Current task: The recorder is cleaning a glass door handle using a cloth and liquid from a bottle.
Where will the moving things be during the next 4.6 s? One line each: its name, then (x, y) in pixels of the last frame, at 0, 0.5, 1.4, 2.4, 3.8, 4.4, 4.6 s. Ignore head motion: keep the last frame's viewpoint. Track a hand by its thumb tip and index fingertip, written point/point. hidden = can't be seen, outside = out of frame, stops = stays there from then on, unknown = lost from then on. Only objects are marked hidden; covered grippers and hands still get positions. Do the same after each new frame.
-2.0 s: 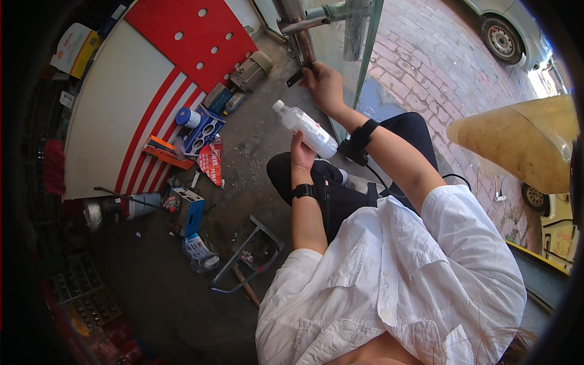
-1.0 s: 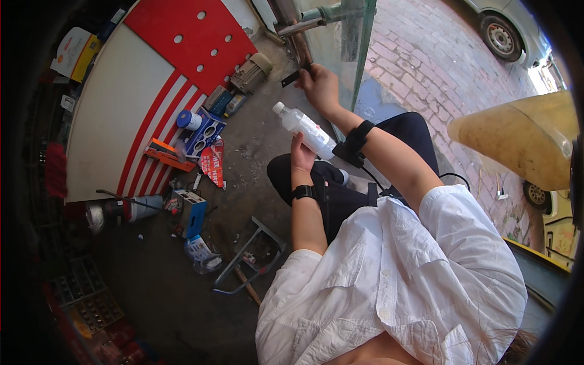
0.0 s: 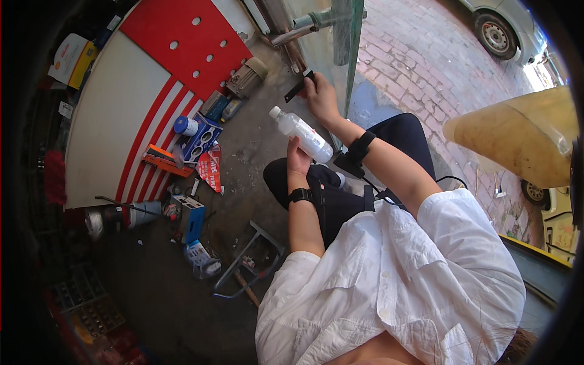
clear plastic bottle with white cap: (302, 135) (301, 135) (298, 134) (302, 137) (305, 106) (311, 102) (309, 103)
flat dark scraper blade: (298, 87) (293, 82) (284, 76) (347, 142) (328, 161) (323, 152) (323, 155)
right hand: (306, 79)/(307, 83) (302, 74)/(300, 79) (295, 71)/(290, 78) (352, 131)/(348, 136) (338, 143)/(329, 142) (335, 132)/(330, 134) (333, 136)/(329, 137)

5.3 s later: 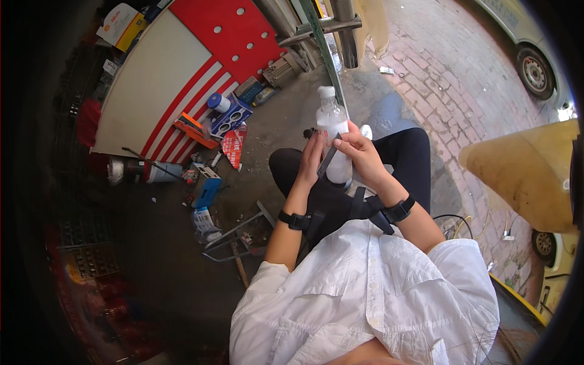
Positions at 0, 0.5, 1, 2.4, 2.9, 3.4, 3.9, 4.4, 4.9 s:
clear plastic bottle with white cap: (334, 133) (384, 147) (403, 152) (394, 151) stops
flat dark scraper blade: (328, 157) (386, 167) (403, 170) (393, 170) (394, 174) (397, 170) stops
dark grey cloth: (310, 134) (311, 131) (307, 115) (307, 58) (306, 58) (305, 67) (309, 71) (312, 73) (316, 79)
left hand: (320, 134)/(329, 131) (312, 121)/(291, 107) (309, 120)/(300, 95) (315, 50)/(284, 48) (314, 54)/(292, 49) (315, 57)/(290, 49) (318, 59)/(296, 48) (314, 56)/(300, 48) (321, 63)/(304, 57)
right hand: (338, 142)/(332, 142) (399, 155)/(390, 158) (417, 159)/(410, 161) (405, 159)/(398, 160) (407, 160)/(400, 162) (408, 160)/(401, 162) (405, 158)/(399, 160) (410, 158)/(404, 160) (411, 153)/(405, 155)

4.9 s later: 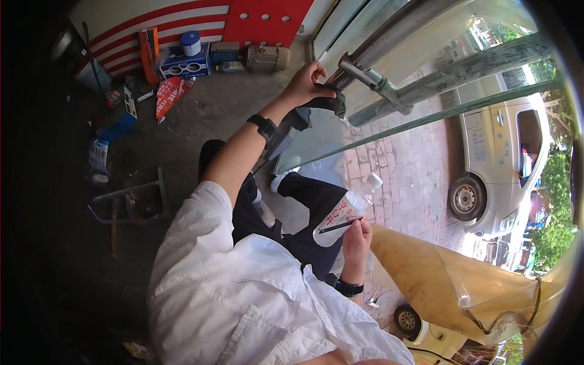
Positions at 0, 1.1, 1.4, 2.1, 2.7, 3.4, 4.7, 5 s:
clear plastic bottle with white cap: (347, 212) (356, 218) (352, 221) (351, 217) (349, 214) (343, 212) (334, 210) (335, 210)
flat dark scraper blade: (339, 225) (348, 228) (347, 232) (345, 229) (343, 226) (336, 225) (327, 223) (328, 224)
dark grey cloth: (319, 105) (321, 99) (331, 84) (327, 95) (326, 103) (347, 86) (338, 91) (342, 87)
left hand: (338, 97)/(327, 78) (340, 93)/(318, 73) (355, 80)/(343, 60) (338, 87)/(329, 75) (339, 96)/(323, 80) (350, 75)/(334, 61) (347, 69)/(347, 72) (363, 83)/(349, 69)

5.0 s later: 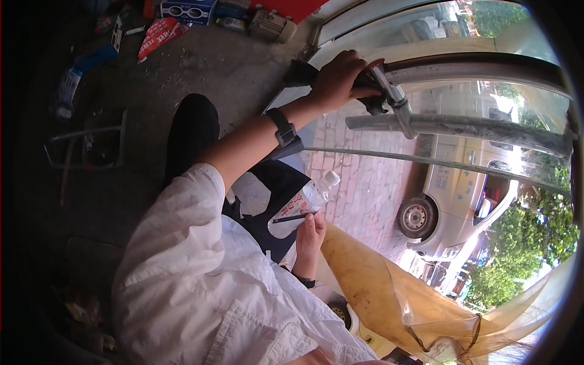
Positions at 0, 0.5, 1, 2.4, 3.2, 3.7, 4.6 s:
dark grey cloth: (351, 87) (316, 92) (316, 86) (319, 60) (330, 57) (268, 59) (300, 75)
left hand: (375, 91)/(366, 72) (358, 76)/(357, 71) (353, 71)/(345, 73) (347, 64)/(345, 40) (346, 64)/(341, 33) (285, 50)/(284, 44) (327, 80)/(325, 68)

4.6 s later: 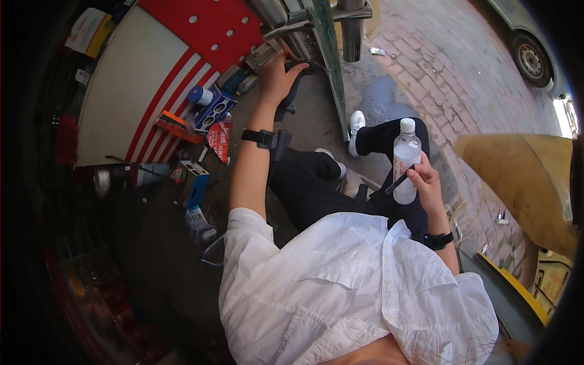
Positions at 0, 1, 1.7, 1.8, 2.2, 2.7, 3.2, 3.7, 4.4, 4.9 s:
dark grey cloth: (293, 84) (312, 81) (310, 78) (294, 83) (314, 79) (292, 69) (295, 68) (310, 72) (304, 58) (297, 76)
left hand: (310, 64)/(298, 59) (315, 60)/(298, 57) (316, 61)/(302, 55) (311, 63)/(301, 55) (322, 57)/(307, 53) (298, 62)/(298, 49) (298, 53)/(285, 50) (311, 45)/(294, 38) (308, 30)/(294, 29) (287, 38)/(290, 39)

